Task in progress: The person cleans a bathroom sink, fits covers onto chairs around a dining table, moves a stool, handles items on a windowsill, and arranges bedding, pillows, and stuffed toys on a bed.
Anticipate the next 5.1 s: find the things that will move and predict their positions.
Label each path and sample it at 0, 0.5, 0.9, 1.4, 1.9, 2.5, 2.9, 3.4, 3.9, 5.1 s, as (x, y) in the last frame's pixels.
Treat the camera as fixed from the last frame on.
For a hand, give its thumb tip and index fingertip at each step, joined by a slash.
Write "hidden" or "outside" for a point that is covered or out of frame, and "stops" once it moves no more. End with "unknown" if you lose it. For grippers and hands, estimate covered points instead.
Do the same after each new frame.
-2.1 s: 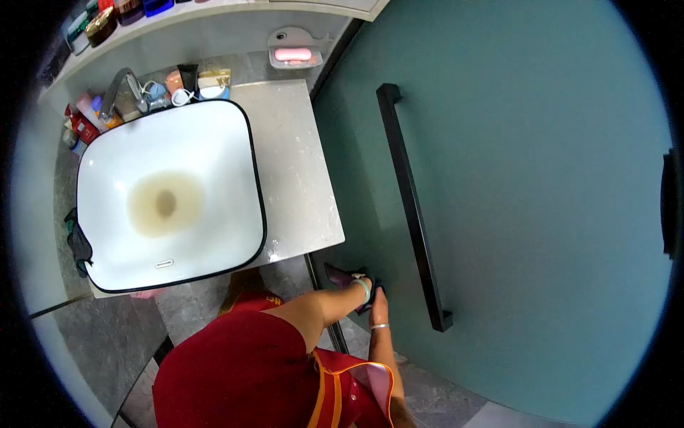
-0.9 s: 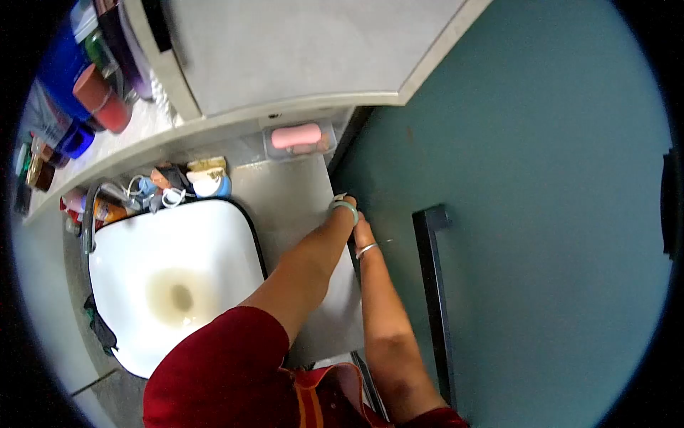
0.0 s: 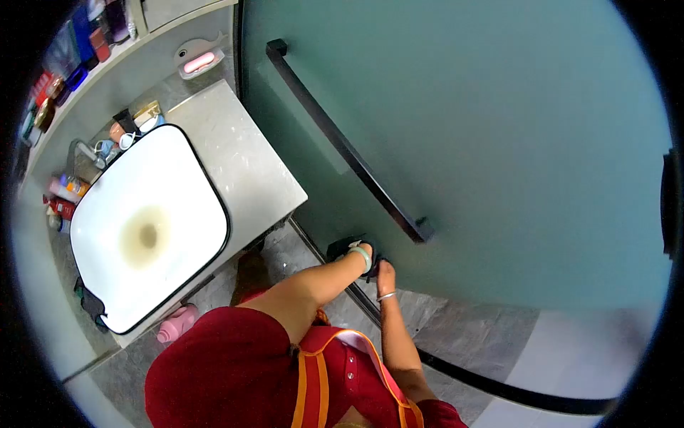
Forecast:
purple and dark grey cloth: (351, 255) (427, 277) (326, 258) (334, 153) (324, 164) (332, 164) (318, 146) (319, 153) stops
left hand: (366, 264)/(367, 261) (417, 302)/(424, 292) (248, 260)/(275, 240) (320, 127)/(333, 112) (318, 85)/(310, 89) (316, 121)/(313, 98) (183, 274)/(176, 250) (130, 293)/(125, 281) (136, 293)/(140, 285) (153, 273)/(151, 262)
right hand: (382, 260)/(376, 268) (473, 321)/(470, 317) (441, 310)/(434, 295) (352, 195)/(366, 169) (348, 152)/(366, 158) (339, 159)/(361, 148) (303, 175)/(312, 151) (186, 251)/(194, 227) (145, 264)/(154, 253) (154, 246)/(150, 242)

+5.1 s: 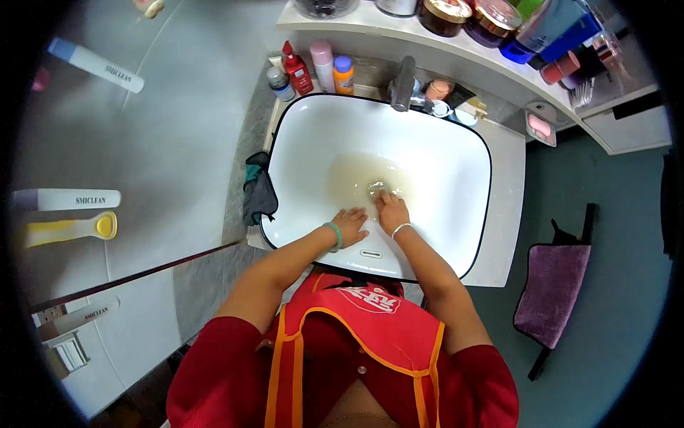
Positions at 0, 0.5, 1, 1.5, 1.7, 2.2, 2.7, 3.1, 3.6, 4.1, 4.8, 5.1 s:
green and grey cloth: (259, 188) (259, 188) (259, 188) (254, 203) (267, 258) (264, 308) (285, 233) (282, 286) (247, 310) (244, 331) (250, 246) (260, 217)
left hand: (366, 234)/(365, 216) (367, 231)/(365, 215) (306, 212)/(300, 192) (257, 223)/(253, 224) (264, 269)/(263, 270) (234, 312)/(237, 305) (264, 217)/(258, 204) (277, 295)/(271, 282) (220, 327)/(216, 318) (221, 339)/(227, 329) (242, 304)/(231, 285) (248, 269)/(243, 253)
right hand: (380, 209)/(378, 200) (377, 195)/(378, 191) (386, 224)/(386, 212) (359, 253)/(358, 247) (329, 278)/(325, 271) (264, 298)/(263, 290) (275, 209)/(273, 192) (282, 286)/(280, 274) (238, 317)/(240, 308) (222, 351)/(212, 346) (222, 245)/(215, 252) (241, 206)/(245, 217)

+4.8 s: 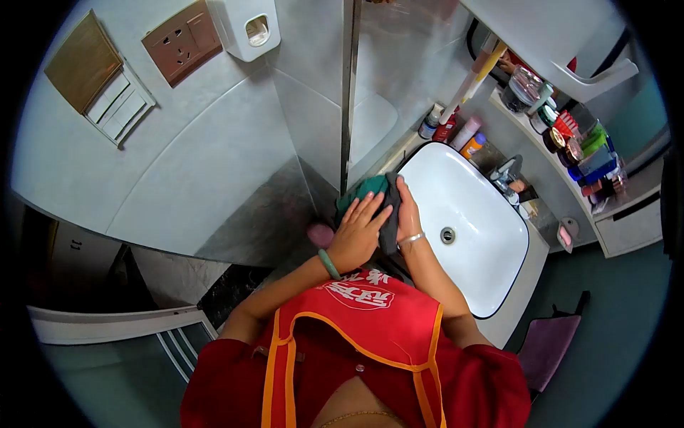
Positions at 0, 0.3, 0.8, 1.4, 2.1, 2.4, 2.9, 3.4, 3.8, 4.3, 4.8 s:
left hand: (376, 231)/(389, 208) (359, 221)/(360, 208) (363, 200)/(370, 201) (207, 325)/(214, 320) (129, 326)/(131, 319) (101, 267)/(105, 262) (105, 198)/(112, 194) (113, 143)/(121, 139) (136, 99)/(148, 92) (178, 54)/(189, 46) (236, 8)/(245, 8)
right hand: (402, 178)/(383, 182) (417, 168)/(395, 181) (386, 175)/(352, 193) (229, 304)/(224, 297) (128, 299)/(129, 296) (101, 246)/(102, 245) (110, 196)/(115, 192) (122, 131)/(134, 121) (130, 79)/(135, 72) (165, 54)/(179, 47) (254, 10)/(266, 9)

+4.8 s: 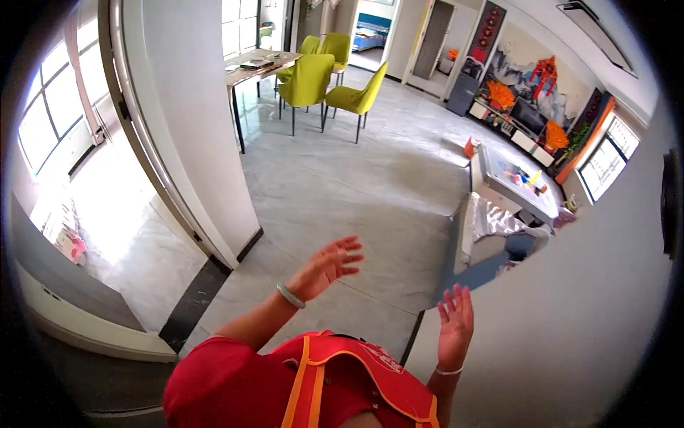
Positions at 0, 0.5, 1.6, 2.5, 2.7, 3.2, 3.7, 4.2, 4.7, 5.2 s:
chair with green cover: (308, 82) (308, 82) (308, 82) (308, 82) (308, 82) (308, 82) (306, 80) (301, 81) (287, 86) (265, 94)
left hand: (346, 256)/(361, 244) (327, 115)/(344, 116) (360, 67)/(368, 69) (329, 53)/(332, 55) (317, 46)/(320, 49) (298, 50)/(300, 55) (297, 62)/(298, 65) (291, 66)/(290, 68) (276, 73)/(274, 75) (259, 76)/(257, 78)
right hand: (462, 309)/(464, 289) (444, 147)/(432, 138) (410, 75)/(401, 74) (358, 50)/(351, 50) (345, 45)/(339, 46) (338, 48)/(335, 51) (328, 61)/(327, 65) (324, 61)/(323, 64) (307, 61)/(305, 64) (287, 67)/(285, 70)

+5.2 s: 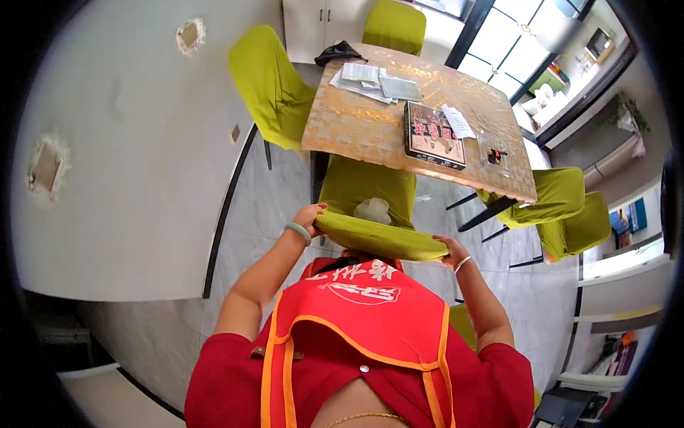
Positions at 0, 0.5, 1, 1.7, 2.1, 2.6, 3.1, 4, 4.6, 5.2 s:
chair with green cover: (464, 323) (464, 323) (464, 323) (495, 378) (503, 380) (512, 358) (506, 325) (494, 248) (473, 229) (480, 227)
left hand: (323, 212)/(326, 204) (323, 203)/(329, 197) (343, 241)/(342, 246) (516, 411)/(520, 397) outside/(510, 411) (513, 399)/(532, 384) (541, 343)/(555, 329) (512, 275)/(531, 260) (499, 257)/(511, 245) (560, 272)/(568, 259)
right hand: (436, 237)/(429, 236) (435, 228)/(430, 228) (471, 265)/(465, 263) (512, 415)/(515, 422) (515, 410)/(513, 408) (552, 371)/(556, 375) (568, 315)/(568, 316) (555, 250)/(553, 251) (529, 244)/(533, 245) (545, 272)/(537, 269)

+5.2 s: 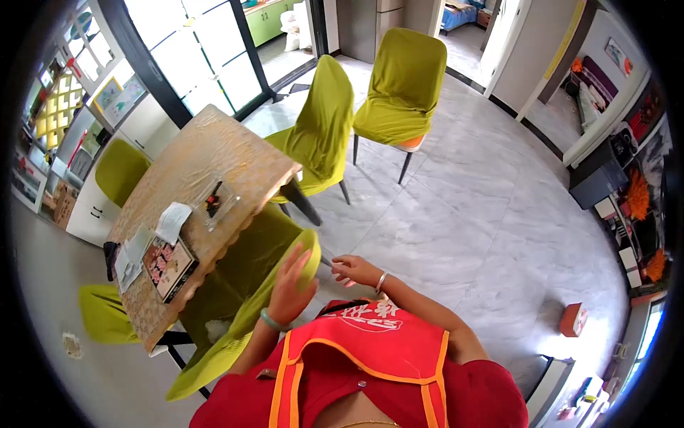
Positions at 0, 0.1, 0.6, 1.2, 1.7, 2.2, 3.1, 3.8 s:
chair with green cover: (273, 262) (287, 255) stops
left hand: (317, 282)/(311, 252) (361, 255)/(360, 225) (436, 190)/(439, 169) (408, 142)/(401, 141) (391, 149)/(389, 152) (391, 147)/(394, 147) (382, 152)/(383, 160) (434, 77)/(423, 76)
right hand: (335, 264)/(335, 257) (368, 247)/(364, 245) (436, 190)/(429, 193) (435, 133)/(434, 137) (423, 138)/(422, 142) (430, 134)/(424, 135) (442, 122)/(441, 124) (428, 46)/(426, 37)

